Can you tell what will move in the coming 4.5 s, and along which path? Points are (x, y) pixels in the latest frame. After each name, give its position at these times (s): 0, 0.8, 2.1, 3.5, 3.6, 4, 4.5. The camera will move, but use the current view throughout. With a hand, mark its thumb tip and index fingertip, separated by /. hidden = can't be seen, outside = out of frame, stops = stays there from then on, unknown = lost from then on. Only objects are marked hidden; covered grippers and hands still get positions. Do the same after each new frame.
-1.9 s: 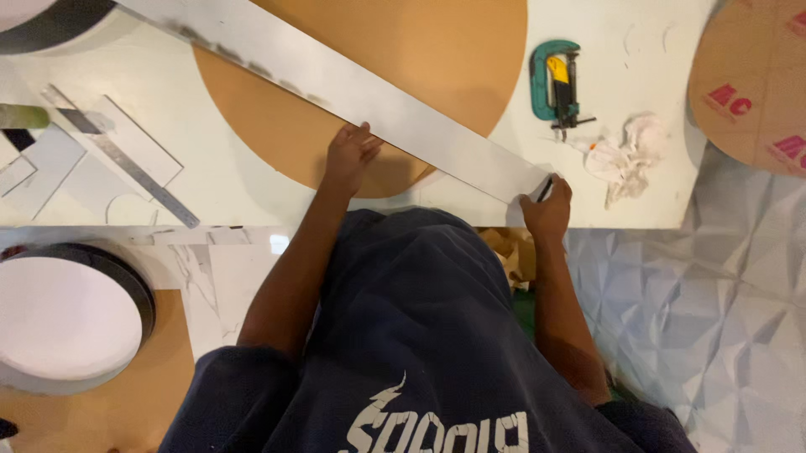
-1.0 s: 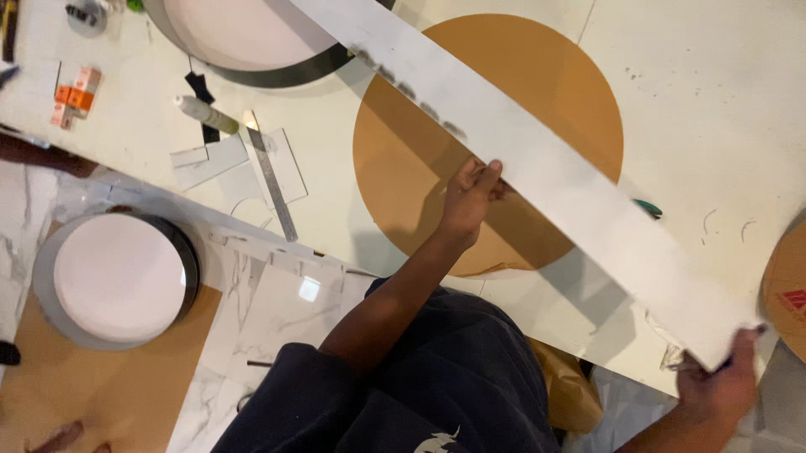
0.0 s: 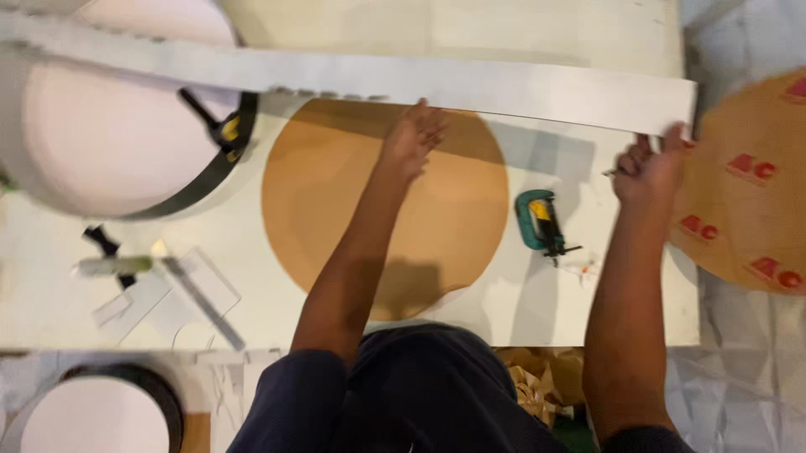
long white strip with black tip: (353, 78) (326, 68) (525, 195) stops
round white sheet with plain brown backing paper: (384, 201) (384, 201) (384, 201) (401, 214) (403, 216) (406, 221) (405, 213)
left hand: (423, 99)/(440, 111) (285, 125)/(277, 118) (212, 230)/(213, 224) (417, 316)/(411, 303) (416, 311)/(411, 308) (414, 309)/(412, 307) (398, 305)/(394, 303)
right hand: (680, 122)/(662, 135) (583, 157)/(576, 159) (486, 249)/(484, 246) (440, 299)/(432, 278) (438, 300)/(431, 278) (424, 309)/(421, 289) (420, 299)/(421, 285)

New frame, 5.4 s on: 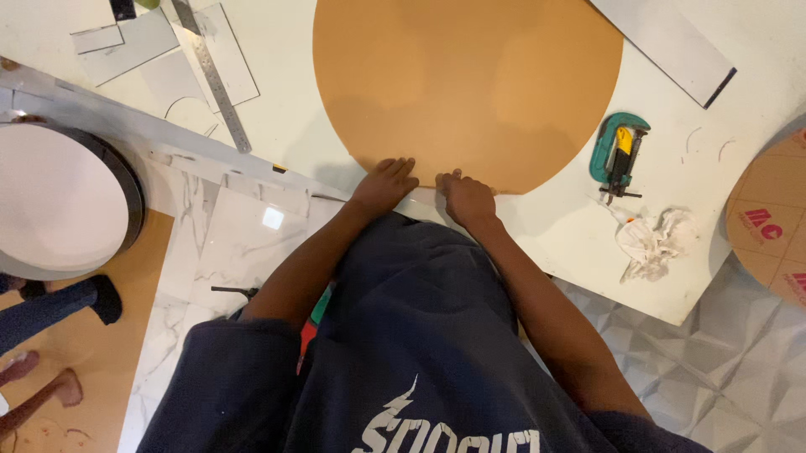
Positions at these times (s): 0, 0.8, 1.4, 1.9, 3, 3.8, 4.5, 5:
round white sheet with plain brown backing paper: (466, 65) (473, 84) (459, 86) (456, 86) (456, 68) (460, 74) (456, 75) (446, 74)
left hand: (411, 187)/(413, 182) (387, 193)/(391, 178) (386, 178)/(390, 176) (374, 182)/(373, 163) (361, 147)/(364, 139) (349, 110)/(355, 101) (421, 175)/(430, 168) (402, 170)/(416, 157)
right hand: (447, 194)/(448, 190) (432, 207)/(435, 186) (426, 197)/(437, 178) (410, 187)/(408, 178) (402, 166)/(398, 155) (445, 207)/(448, 202) (479, 213)/(483, 185) (484, 187)/(485, 188)

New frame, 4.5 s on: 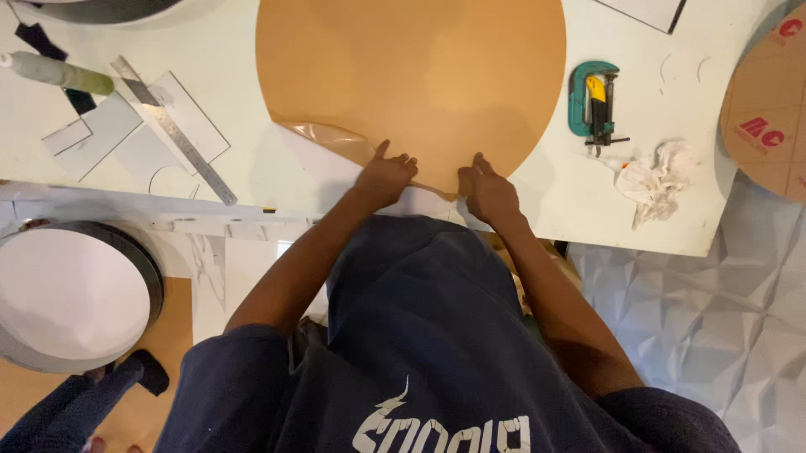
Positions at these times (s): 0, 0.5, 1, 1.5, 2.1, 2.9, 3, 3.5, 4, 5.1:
round white sheet with plain brown backing paper: (411, 73) (399, 75) (391, 62) (398, 59) (401, 55) (403, 52) (408, 51) (408, 53) (413, 57) (413, 60)
small thin metal blade: hidden hidden (517, 196) (529, 193) (529, 183) (530, 187) (532, 185) (543, 179) hidden (542, 179)
left hand: (405, 178)/(413, 169) (386, 178)/(396, 162) (439, 205)/(446, 184) (441, 198)/(445, 184) (431, 204)/(437, 192) (435, 199)/(428, 193) (435, 198)/(430, 195) (435, 200)/(436, 192) (443, 193)/(439, 194) (441, 192)/(438, 193)
right hand: (471, 200)/(468, 172) (469, 173)/(471, 173) (533, 190)/(540, 173) (548, 178)/(560, 169) (551, 176)/(556, 163) (537, 189)/(541, 176) (539, 187)/(545, 173) (540, 183)/(554, 165) (510, 187)/(523, 163) (467, 192)/(469, 185)

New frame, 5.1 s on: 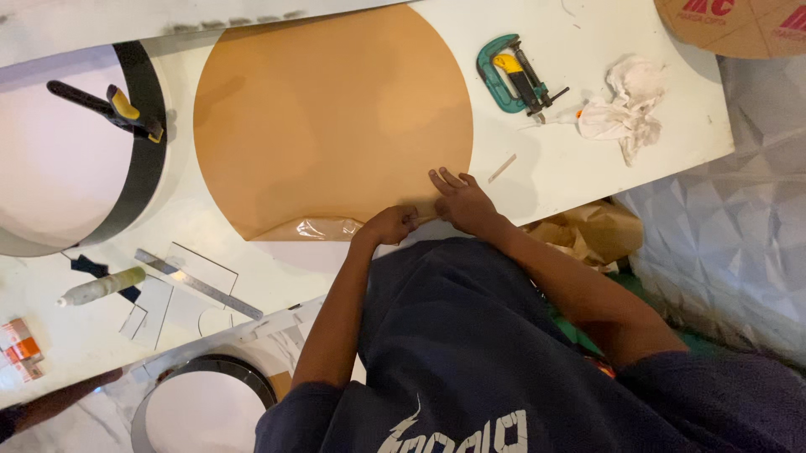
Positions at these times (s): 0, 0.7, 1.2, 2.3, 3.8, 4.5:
round white sheet with plain brown backing paper: (334, 136) (333, 133) (330, 134) (340, 125) (326, 137) (316, 138)
left hand: (417, 226)/(417, 227) (429, 211)/(420, 209) (429, 211)/(421, 213) (421, 204)/(417, 205) (417, 201)/(415, 202) (435, 207)/(421, 185)
right hand: (440, 215)/(438, 208) (444, 185)/(440, 176) (445, 210)/(443, 193) (450, 196)/(442, 180) (448, 202)/(447, 189) (443, 179)/(445, 176)

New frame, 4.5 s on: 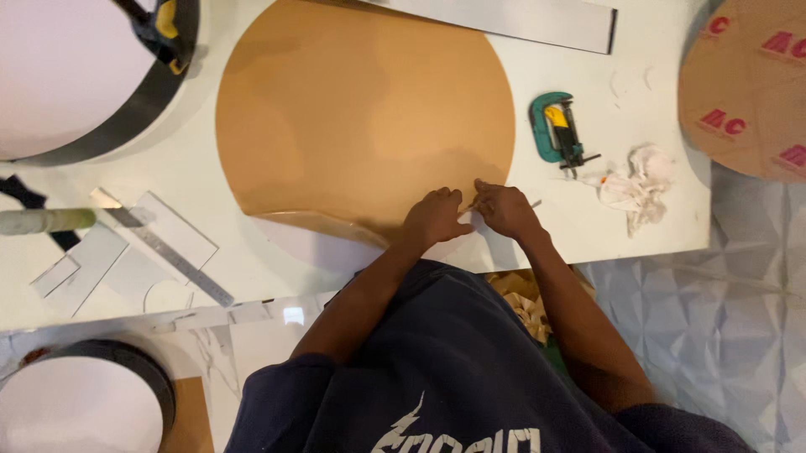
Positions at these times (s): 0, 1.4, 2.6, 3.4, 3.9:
left hand: (470, 231)/(457, 206) (469, 205)/(463, 209) (468, 203)/(460, 211) (465, 209)/(452, 211) (442, 227)/(430, 225)
right hand: (480, 206)/(479, 204) (481, 188)/(479, 219) (474, 177)/(478, 202) (476, 181)/(469, 193) (460, 206)/(454, 221)

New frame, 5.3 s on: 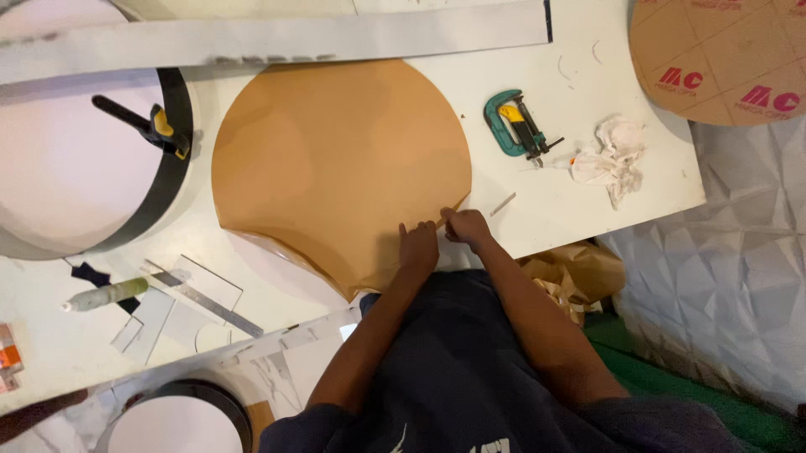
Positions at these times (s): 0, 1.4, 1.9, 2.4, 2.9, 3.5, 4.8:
left hand: (431, 239)/(428, 230) (429, 233)/(428, 225) (407, 227)/(376, 219) (406, 235)/(375, 219) (446, 253)/(436, 235) (437, 252)/(433, 233) (440, 235)/(440, 236)
right hand: (443, 210)/(445, 227) (446, 187)/(454, 203) (451, 202)/(452, 214) (451, 238)/(453, 246) (448, 229)/(449, 233) (448, 216)/(454, 235) (448, 207)/(452, 228)

